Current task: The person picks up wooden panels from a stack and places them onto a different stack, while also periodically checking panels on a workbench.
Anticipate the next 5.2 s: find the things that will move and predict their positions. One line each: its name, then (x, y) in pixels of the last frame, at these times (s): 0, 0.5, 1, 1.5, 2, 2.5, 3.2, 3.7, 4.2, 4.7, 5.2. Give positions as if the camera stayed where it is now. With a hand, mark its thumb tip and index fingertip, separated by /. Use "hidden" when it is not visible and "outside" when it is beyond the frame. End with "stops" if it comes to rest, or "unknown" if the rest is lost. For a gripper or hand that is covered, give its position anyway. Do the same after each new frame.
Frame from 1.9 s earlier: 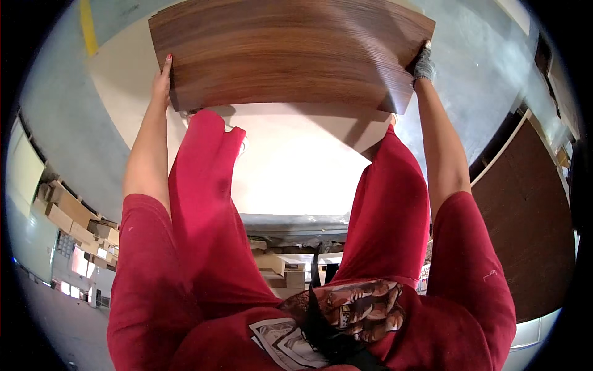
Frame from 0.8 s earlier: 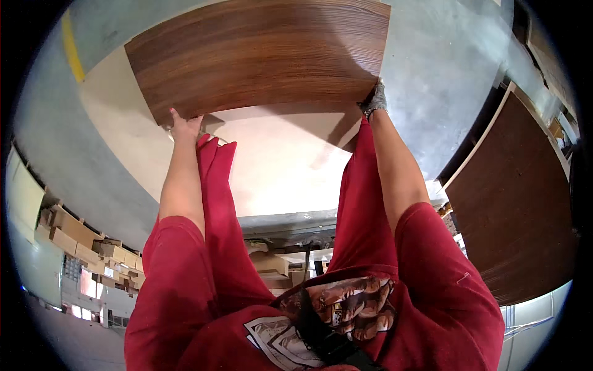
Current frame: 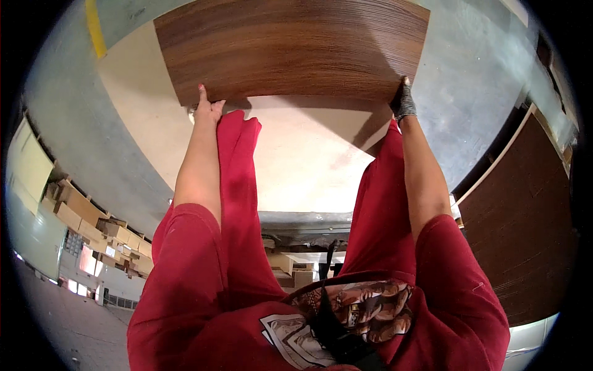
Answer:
brown wood-grain panel bundle: (293, 45) (280, 39) (248, 52) (258, 50) (264, 41) stops
left hand: (193, 90)/(202, 97) (209, 87)/(217, 87) (204, 93)/(212, 96) (202, 94)/(207, 101) (220, 106)/(216, 111) (311, 173)/(310, 163) (342, 221)/(342, 209) (365, 275)/(366, 270) (425, 260)/(427, 255) (402, 272)/(401, 267) (393, 274)/(394, 271)
right hand: (398, 79)/(389, 82) outside (204, 24)/(212, 15) (201, 26)/(205, 3) (375, 112)/(389, 102) (423, 146)/(424, 141) (465, 156)/(462, 156) (416, 143)/(409, 138) (409, 174)/(407, 168) (392, 200)/(398, 199) (356, 252)/(359, 249)

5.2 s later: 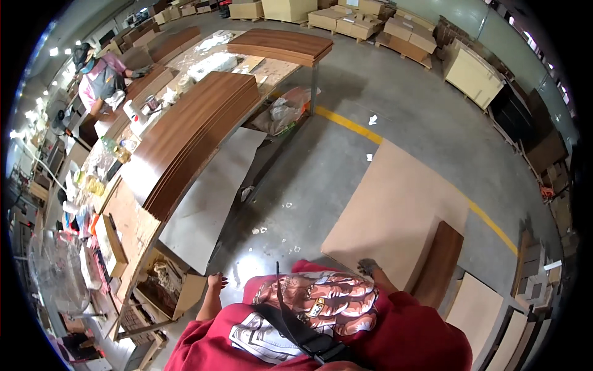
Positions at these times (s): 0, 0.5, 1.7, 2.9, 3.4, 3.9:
brown wood-grain panel bundle: (281, 43) (281, 43) (296, 53) (279, 63) (286, 63) (301, 72)
left hand: (222, 272)/(224, 274) (249, 216)/(248, 219) (311, 62)/(314, 66) (299, 63)/(304, 71) (306, 67)/(310, 77) (334, 70)/(336, 83)
right hand: (360, 259)/(357, 262) (355, 232)/(354, 236) (376, 121)/(378, 123) (325, 49)/(330, 51) (318, 59)/(319, 64) (349, 65)/(347, 69)

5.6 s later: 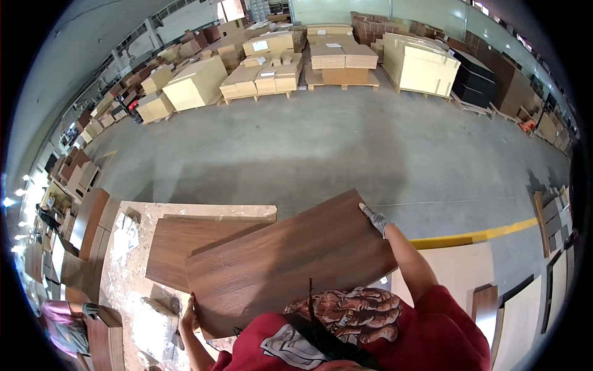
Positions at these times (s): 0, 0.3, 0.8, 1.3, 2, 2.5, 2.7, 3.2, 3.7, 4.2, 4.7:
brown wood-grain panel bundle: (289, 267) (291, 266) (312, 279) (399, 307) (412, 358) outside outside outside outside outside outside
left hand: (189, 294)/(196, 296) (189, 289)/(193, 286) (201, 271)/(204, 265) (344, 235)/(340, 229) (451, 283)/(443, 279) (453, 323)/(448, 317) (451, 347)/(446, 340) outside outside outside (507, 366)/(500, 358)
right hand: (362, 205)/(366, 209) (364, 204)/(366, 205) (402, 250)/(401, 250) (454, 344)/(447, 334) outside outside outside outside outside unknown

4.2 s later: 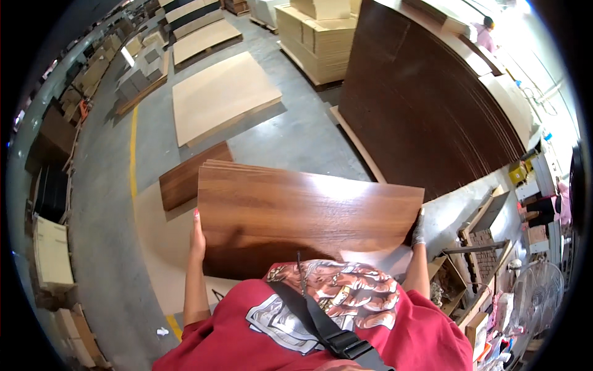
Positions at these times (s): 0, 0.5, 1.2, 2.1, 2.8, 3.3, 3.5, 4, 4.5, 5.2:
brown wood-grain panel bundle: (310, 223) (275, 154) (201, 117) (201, 124) (205, 159) (201, 164) (198, 159) (197, 164) (186, 165) (178, 168)
left hand: (196, 212)/(208, 209) (174, 181)/(181, 192) (127, 179)/(137, 191) (152, 165)/(162, 178) (169, 202)/(176, 213) (168, 200)/(173, 210) (169, 195)/(172, 205) (172, 215)/(176, 219) (159, 206)/(165, 212) (149, 203)/(153, 208)
right hand: (423, 210)/(406, 211) (376, 133)/(367, 140) (281, 87)/(282, 97) (265, 104)/(268, 113) (255, 132)/(259, 138) (253, 139)/(256, 145) (254, 136)/(251, 142) (251, 138)/(258, 144) (240, 143)/(246, 150) (233, 147)/(236, 153)

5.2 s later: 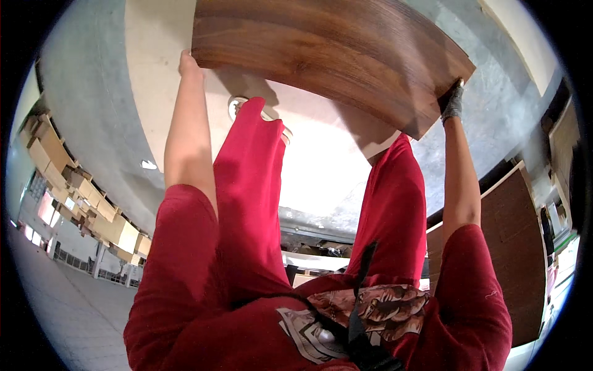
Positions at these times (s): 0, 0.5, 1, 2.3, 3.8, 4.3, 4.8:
brown wood-grain panel bundle: (332, 46) (339, 47) (331, 44) (341, 44) (306, 36) stops
left hand: (182, 46)/(193, 48) (185, 28)/(188, 42) (249, 74)/(249, 85) (257, 56)/(267, 52) (275, 149)/(283, 133) unknown
right hand: (463, 80)/(451, 73) (453, 85)/(443, 81) (468, 48)/(473, 47) outside (459, 148)/(460, 141) (510, 110)/(504, 104) (472, 166)/(472, 162)

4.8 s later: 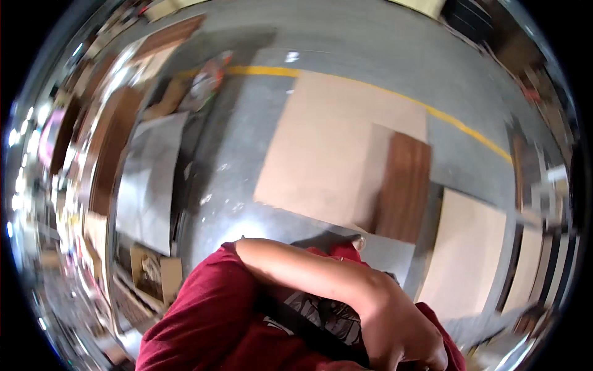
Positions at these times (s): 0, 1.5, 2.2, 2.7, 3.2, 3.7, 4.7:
brown wood-grain panel bundle: (169, 36) (169, 36) (169, 36) (169, 36) (169, 36) (175, 36) (191, 30)
left hand: outside (106, 207)/(124, 199) (105, 136)/(113, 138) (143, 72)/(150, 76) (160, 48)/(167, 50) (150, 41)/(159, 40) (191, 40)/(196, 43)
right hand: (379, 271)/(377, 273) (280, 181)/(280, 184) (256, 179)/(256, 183) (280, 130)/(279, 134) (231, 48)/(234, 52) (207, 26)/(210, 31) (229, 16)/(232, 24)

